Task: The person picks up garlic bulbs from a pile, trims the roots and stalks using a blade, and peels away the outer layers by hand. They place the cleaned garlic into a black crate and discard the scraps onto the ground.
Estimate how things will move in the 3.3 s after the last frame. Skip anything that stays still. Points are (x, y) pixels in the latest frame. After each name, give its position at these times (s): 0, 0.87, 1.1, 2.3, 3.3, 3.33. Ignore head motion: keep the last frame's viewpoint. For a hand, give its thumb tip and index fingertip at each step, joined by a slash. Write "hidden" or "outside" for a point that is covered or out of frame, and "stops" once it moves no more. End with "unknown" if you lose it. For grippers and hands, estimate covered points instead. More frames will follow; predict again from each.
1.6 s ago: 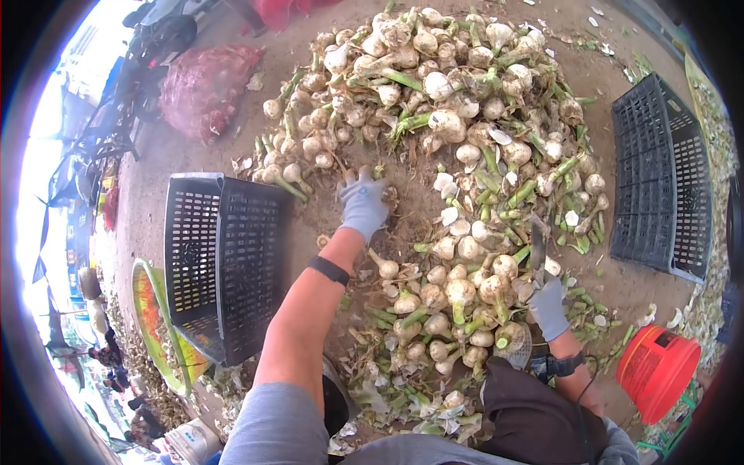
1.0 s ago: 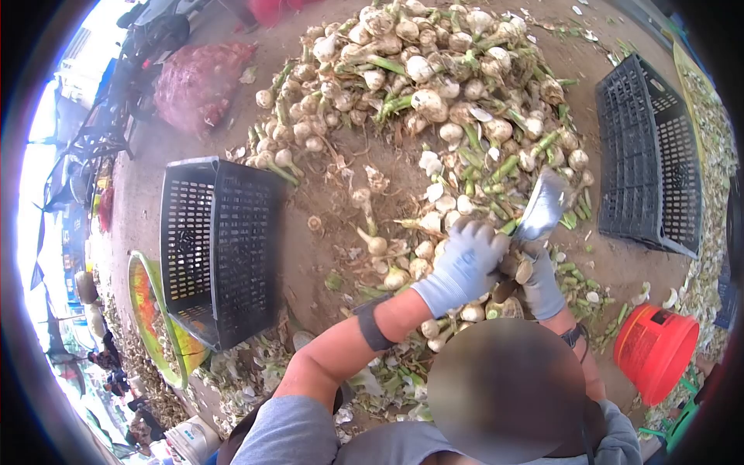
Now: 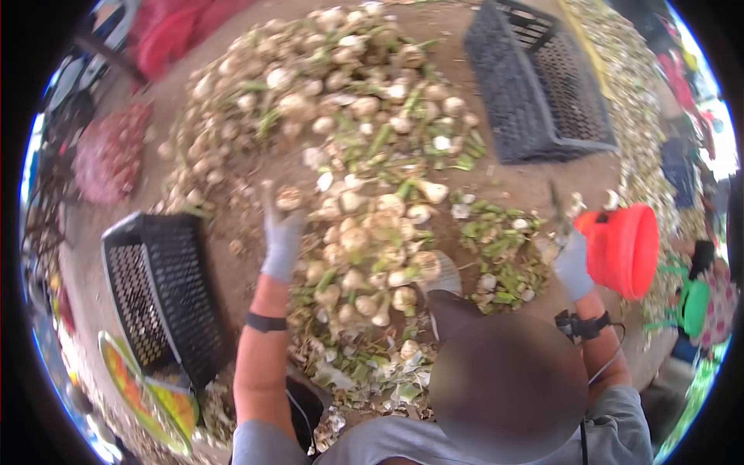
broad metal knife: (558, 212) hidden hidden (499, 181) hidden hidden
large garlic bulb: (288, 199) (347, 233) (344, 230) (418, 226) (689, 390) (687, 398)
left hand: (304, 208)/(280, 180) (357, 238)/(343, 209) (361, 241)/(350, 212) (434, 245)/(406, 208) unknown
right hand: (539, 234)/(547, 227) (413, 218)/(420, 214) (397, 242)/(416, 236) (465, 214)/(443, 231) unknown

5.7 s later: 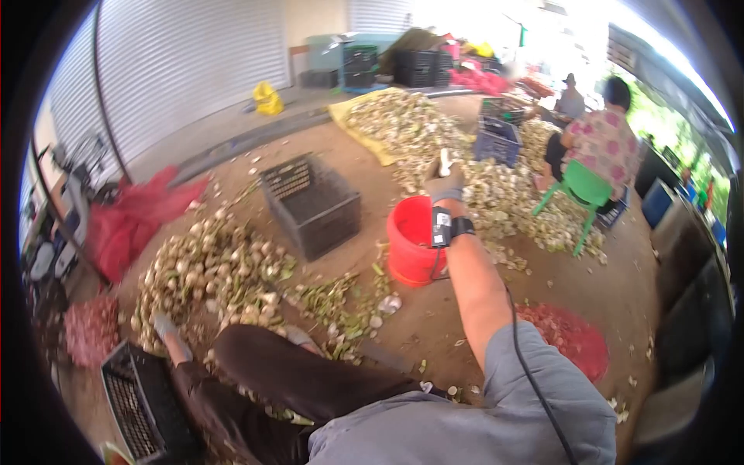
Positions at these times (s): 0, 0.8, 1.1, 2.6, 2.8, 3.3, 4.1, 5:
left hand: outside (319, 399)/(308, 401) (327, 395)/(317, 399) (142, 434)/(137, 436) (141, 403)/(140, 405) (195, 364)/(194, 363) (201, 331)/(191, 331) (207, 327)/(197, 325)
right hand: (455, 162)/(445, 155) (281, 234)/(282, 236) (298, 286)/(298, 276) (210, 200)/(201, 200) (197, 275)/(196, 285) (216, 356)/(211, 358) (196, 320)/(198, 327) (197, 313)/(198, 322)

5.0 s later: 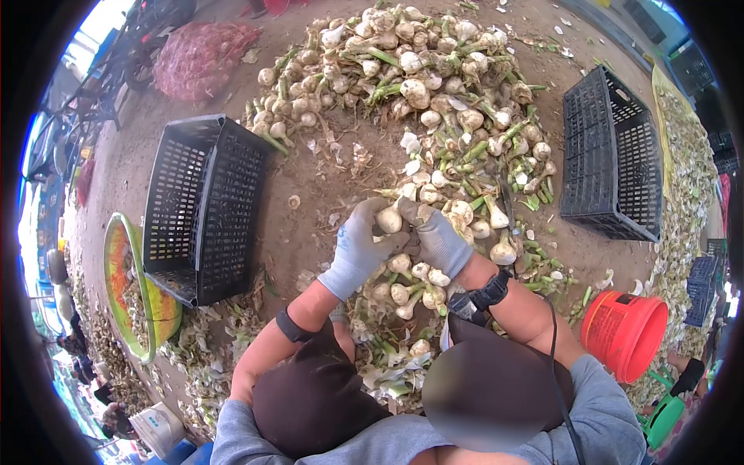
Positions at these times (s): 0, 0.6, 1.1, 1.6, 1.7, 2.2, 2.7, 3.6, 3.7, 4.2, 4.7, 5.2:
small garlic bulb: (389, 219) (354, 222) (354, 226) (326, 223) (330, 220) (354, 217) (382, 214) hidden hidden hidden hidden hidden
garlic bulb with green stalk: hidden hidden hidden hidden hidden hidden hidden (370, 215) (363, 220) (353, 228) (348, 228) (336, 233)
left hand: (401, 233)/(381, 207) (342, 209)/(367, 214) (339, 225)/(336, 203) (312, 226)/(313, 218) (317, 229)/(316, 218) (336, 238)/(333, 223) (360, 234)/(361, 227) (382, 242)/(367, 200) (380, 242)/(353, 199) (347, 225)/(354, 216) (342, 225)/(324, 199) (310, 243)/(311, 230)
right hand: (404, 202)/(390, 211) (380, 225)/(382, 235) (370, 233)/(358, 225) (429, 181)/(430, 168) (406, 212)/(412, 178) (410, 199)/(411, 164) (437, 190)/(437, 171) (405, 205)/(394, 204) (399, 203)/(389, 209) (375, 232)/(374, 220) (367, 223)/(360, 219) (408, 162)/(404, 159)

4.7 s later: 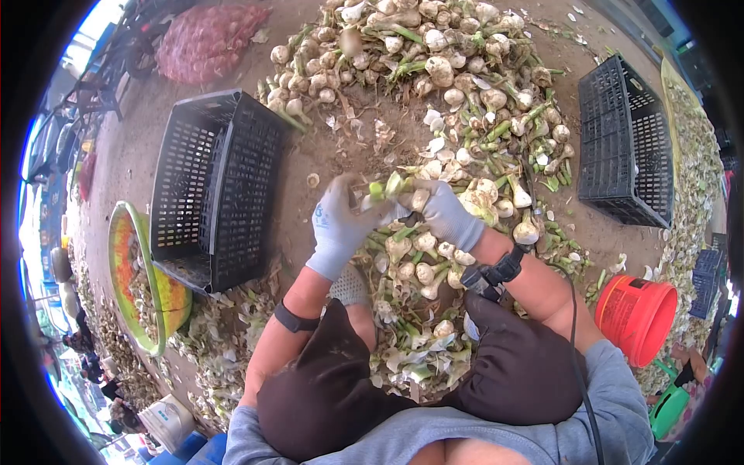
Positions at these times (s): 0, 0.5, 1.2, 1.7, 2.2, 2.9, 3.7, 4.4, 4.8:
garlic bulb with green stalk: (381, 202) (370, 209) (309, 193) (312, 190) (204, 157) stops
left hand: (377, 199)/(357, 173) (343, 219)/(346, 204) (314, 220)/(301, 189) (305, 215)/(295, 188) (370, 215)/(370, 200) (389, 223)/(378, 196) (369, 192)/(350, 172) (332, 179)/(363, 179) (322, 182)/(320, 173)
right hand: (402, 197)/(393, 193) (441, 136)/(436, 133) (461, 115)/(447, 106) (435, 114)/(420, 96) (423, 228)/(410, 209) (403, 218)/(391, 196) (371, 182)/(356, 173) (376, 185)/(373, 181) (367, 179)/(353, 179)

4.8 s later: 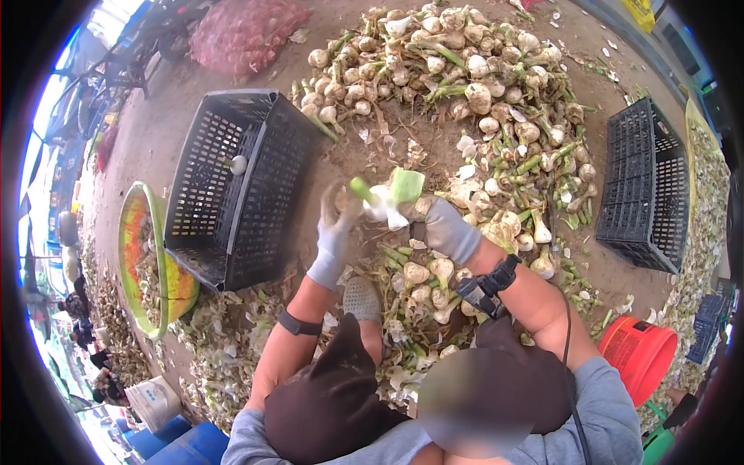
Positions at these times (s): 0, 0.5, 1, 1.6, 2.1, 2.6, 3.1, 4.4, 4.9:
garlic bulb with thick green stalk: (379, 207) (380, 218) (369, 212) (370, 213) (331, 180) (225, 205) hidden hidden hidden
round garlic bulb with short stalk: hidden hidden hidden hidden hidden (391, 227) (401, 225) (396, 225) (202, 170)
left hand: (354, 199)/(352, 189) (361, 227)/(360, 218) (347, 232)/(342, 217) (346, 233)/(339, 223) (309, 218)/(309, 201) (398, 230)/(385, 211) (416, 242)/(390, 211) (382, 234)/(384, 230) (274, 202)/(287, 182)
right hand: (401, 203)/(387, 201) (461, 145)/(460, 141) (465, 147)/(463, 141) (451, 173)/(441, 165) (472, 144)/(451, 129) (410, 233)/(400, 203) (419, 207)/(405, 215) (438, 177)/(430, 172) (414, 273)/(398, 252)

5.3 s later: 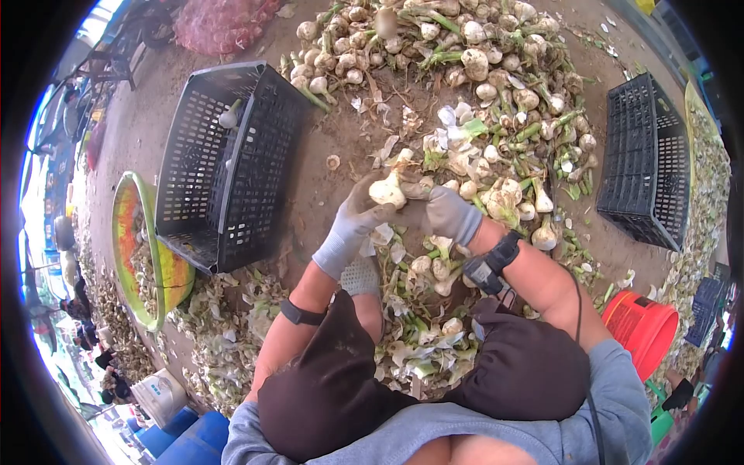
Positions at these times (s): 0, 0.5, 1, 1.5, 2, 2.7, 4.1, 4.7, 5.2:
garlic bulb with slim stalk: (387, 192) (388, 200) (372, 191) (379, 188) (371, 187) (366, 185) (229, 227) stops
left hand: (387, 205)/(375, 176) (400, 213)/(377, 183) (374, 185)/(394, 190) (368, 186)/(361, 175) (345, 205)/(348, 186) (344, 200)/(333, 184) (435, 218)/(422, 184) (430, 196)/(435, 189) (424, 208)/(421, 198)
right hand: (410, 183)/(394, 177) (402, 182)/(404, 197) (396, 190)/(390, 184) (401, 197)/(392, 188) (428, 180)/(432, 135) (386, 186)/(384, 163) (445, 187)/(438, 204) (445, 193)/(436, 191) (453, 172)/(451, 168)

